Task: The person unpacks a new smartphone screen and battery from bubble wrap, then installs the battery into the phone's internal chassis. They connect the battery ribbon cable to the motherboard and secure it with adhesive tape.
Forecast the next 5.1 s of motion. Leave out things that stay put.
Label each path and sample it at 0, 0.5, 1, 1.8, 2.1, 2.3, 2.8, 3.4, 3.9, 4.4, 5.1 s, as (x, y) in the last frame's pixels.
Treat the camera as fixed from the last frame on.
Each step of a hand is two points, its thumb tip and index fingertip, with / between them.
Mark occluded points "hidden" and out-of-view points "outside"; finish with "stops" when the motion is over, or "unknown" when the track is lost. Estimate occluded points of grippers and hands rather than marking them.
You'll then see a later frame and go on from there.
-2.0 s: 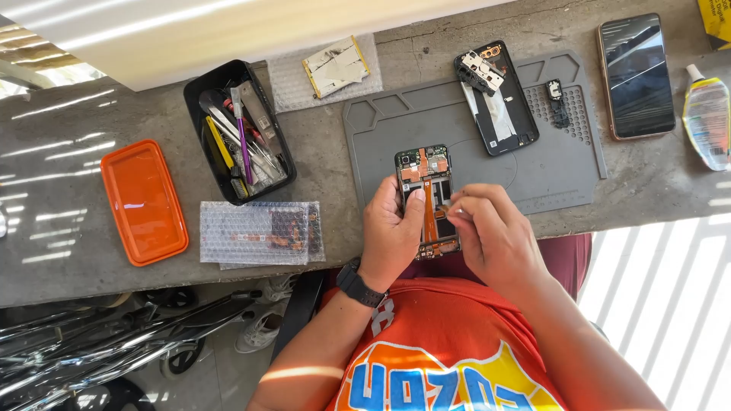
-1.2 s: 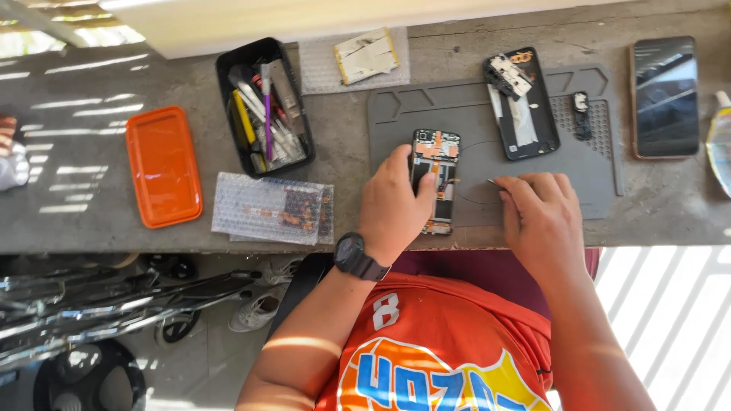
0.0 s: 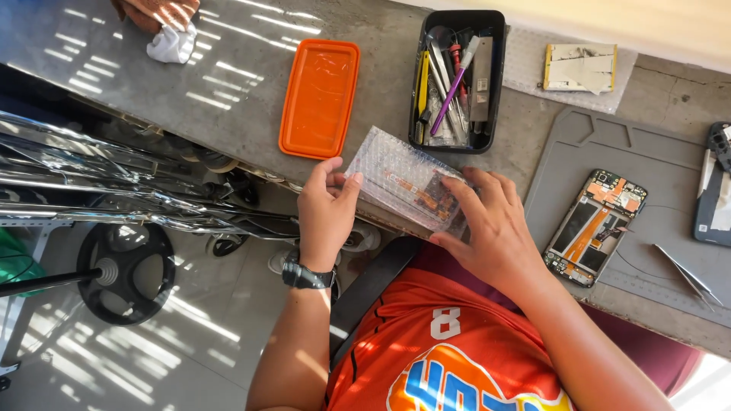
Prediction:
bubble-wrapped dark phone screen: (404, 180) (409, 183) (511, 135) outside (725, 191) (718, 185) (707, 198) (728, 191) (406, 170) (347, 101) (325, 91)
clear bubble wrap sleeve: (442, 205) (442, 205) (442, 205) (414, 190) (413, 190) (430, 203) (564, 191) (527, 173) (283, 162) (302, 188) (383, 199)
replacement phone screen with ribbon cable: hidden hidden (436, 206) (423, 191) (425, 192) (445, 205) (591, 198) (549, 177) (281, 164) (295, 190) (378, 199)
left hand: (356, 176)/(340, 163) (359, 183)/(352, 177) (389, 183)/(397, 165) (371, 178)/(364, 181) (387, 186)/(365, 168) (402, 193)/(390, 179) (599, 141)/(598, 133) (560, 114)/(558, 104) (229, 115)/(236, 115) (256, 141)/(264, 145) (358, 144)/(363, 138)
right hand: (440, 237)/(448, 178) (434, 237)/(440, 187) (553, 198)/(551, 186) outside outside outside (726, 271)/outside outside (440, 213)/(443, 183) (362, 160)/(364, 132) (440, 188)/(420, 167)

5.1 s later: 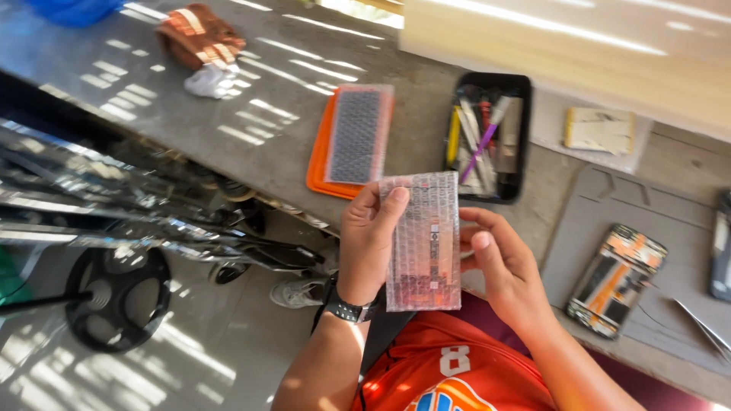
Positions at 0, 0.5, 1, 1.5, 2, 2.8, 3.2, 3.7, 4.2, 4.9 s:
open phone chassis: (616, 280) (616, 280) (616, 280) (616, 280) (616, 280) (616, 280) (616, 280) (621, 278) (625, 280) (636, 280)
clear bubble wrap sleeve: (421, 241) (647, 265) (659, 274) (637, 290) (595, 283) (521, 239) (496, 242) stops
replacement phone screen with ribbon cable: (423, 243) (657, 271) (679, 279) (655, 294) (642, 286) outside outside outside outside (707, 326)
left hand: (408, 189)/(411, 184) (703, 315)/(631, 204) (676, 317)/(664, 228) (647, 314)/(691, 255) (583, 309)/(655, 249) (529, 277)/(549, 210) (597, 290)/(595, 246) (646, 275)/(656, 243) (651, 270)/(658, 241) (658, 258)/(665, 235)
right hand: (480, 234)/(458, 212) (625, 309)/(645, 290) outside (699, 306)/(674, 290) (701, 290)/(685, 289) outside outside outside outside outside

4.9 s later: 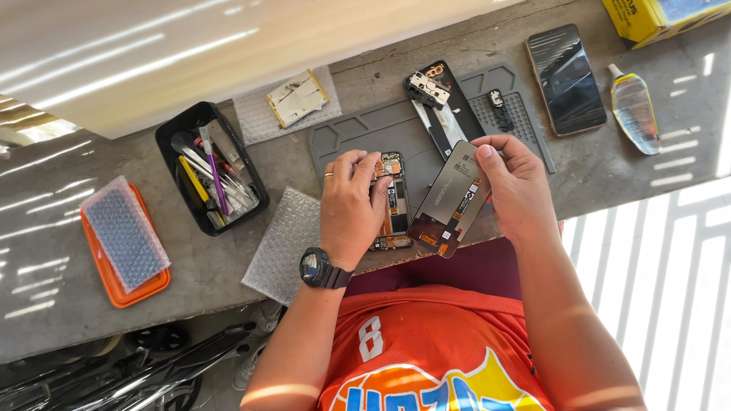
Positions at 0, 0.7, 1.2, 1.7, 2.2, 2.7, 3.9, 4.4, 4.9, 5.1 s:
open phone chassis: (389, 201) (384, 226) (380, 241) (380, 241) (380, 241) (391, 189) (367, 189) (359, 183) (338, 160) (364, 171)
replacement phone screen with ribbon cable: (452, 199) (366, 192) (319, 184) (379, 182) (406, 177) (464, 153) (401, 184) (399, 187) (458, 157) (458, 157)
left hand: (386, 176)/(377, 157) (324, 169)/(392, 189) (289, 181)/(343, 164) (365, 187)/(363, 174) (358, 192)/(367, 168) (425, 207)/(371, 160) (358, 192)/(370, 177) (343, 189)/(355, 174) (347, 188)/(339, 166) (382, 193)/(378, 179)
right hand: (486, 148)/(476, 146) (374, 132)/(367, 123) (405, 182)/(399, 179) (400, 199)/(385, 181) (430, 187)/(419, 170) (486, 164)/(477, 148) (426, 187)/(421, 166) (424, 189)/(421, 169) (478, 160)/(469, 151) (479, 159)/(469, 151)

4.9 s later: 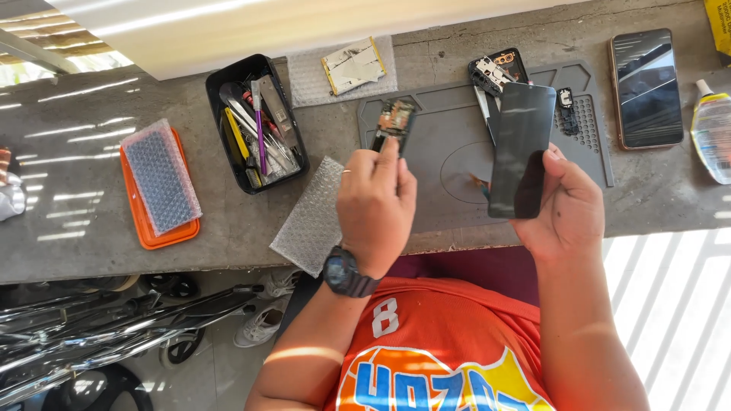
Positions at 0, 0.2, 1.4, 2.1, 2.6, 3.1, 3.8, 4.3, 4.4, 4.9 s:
open phone chassis: (394, 135) (415, 151) (429, 170) stops
replacement phone screen with ribbon cable: (521, 151) (522, 150) (404, 131) (360, 171) (364, 179) (366, 195) (343, 201) (342, 202) (342, 200) (358, 172)
white and yellow phone battery: (353, 65) (353, 65) (353, 65) (353, 65) (353, 65) (353, 65) (351, 73) (366, 36) (413, 58) (501, 140)
left hand: (399, 165)/(395, 141) (430, 176)/(429, 161) (387, 142)/(378, 124) (366, 149)/(382, 136) (373, 162)/(389, 145) (380, 186)/(384, 155) (353, 186)/(359, 159) (356, 188)/(361, 160) (358, 187)/(358, 158) (371, 154)/(382, 133)
right hand: (543, 158)/(535, 147) (545, 157)/(535, 147) (420, 142)/(417, 123) (508, 132)/(507, 123) (604, 102)/(605, 89) (480, 158)/(477, 152) (356, 89)/(345, 60) (384, 23)/(375, 22) (444, 42)/(425, 34) (529, 144)/(538, 99)

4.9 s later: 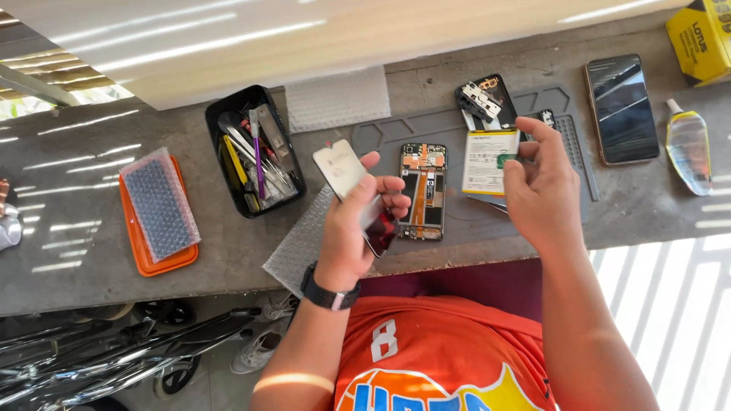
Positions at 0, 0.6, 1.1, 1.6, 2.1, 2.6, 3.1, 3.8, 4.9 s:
white and yellow phone battery: (491, 162) (444, 203) (419, 197) stops
right hand: (518, 166)/(523, 123) (465, 206)/(469, 169) (439, 202)/(446, 178) (433, 200)/(439, 190) (431, 204)/(440, 191) (431, 217)/(432, 209) (433, 176)/(435, 167) (424, 190)/(431, 171) (449, 179)/(441, 163)

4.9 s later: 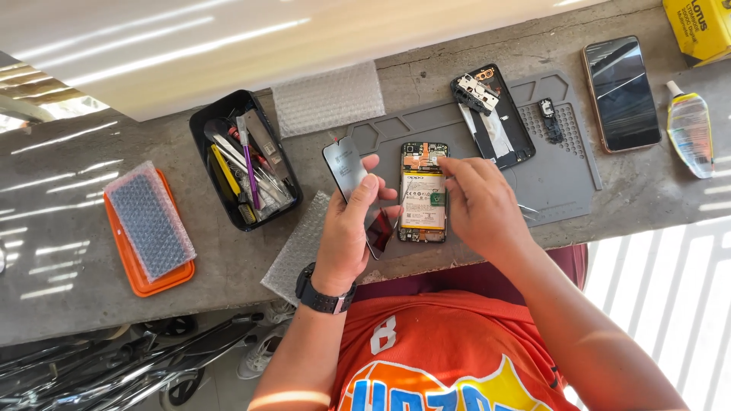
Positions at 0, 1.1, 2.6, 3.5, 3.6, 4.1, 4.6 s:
open phone chassis: (423, 192) (407, 195) (431, 204) stops
metal tweezers: (528, 211) hidden (556, 199) (580, 181) stops
clear bubble wrap sleeve: (297, 249) (297, 249) (297, 249) (338, 260) (334, 255) (331, 194) (318, 168)
replacement phone screen with ribbon cable: (356, 194) (362, 193) (329, 199) (302, 211) (289, 216) (277, 223) (297, 229)
left hand: (368, 176)/(376, 162) (346, 166)/(370, 153) (317, 184)/(324, 167) (277, 193)/(300, 169) (256, 199)/(288, 173) (249, 207)/(280, 182) (273, 210)/(298, 188)
right hand: (451, 178)/(441, 162) (400, 234)/(390, 180) (565, 200)/(563, 197) (372, 233)/(361, 224) (352, 229)/(344, 212) (351, 157)/(346, 156) (326, 126)/(313, 121)

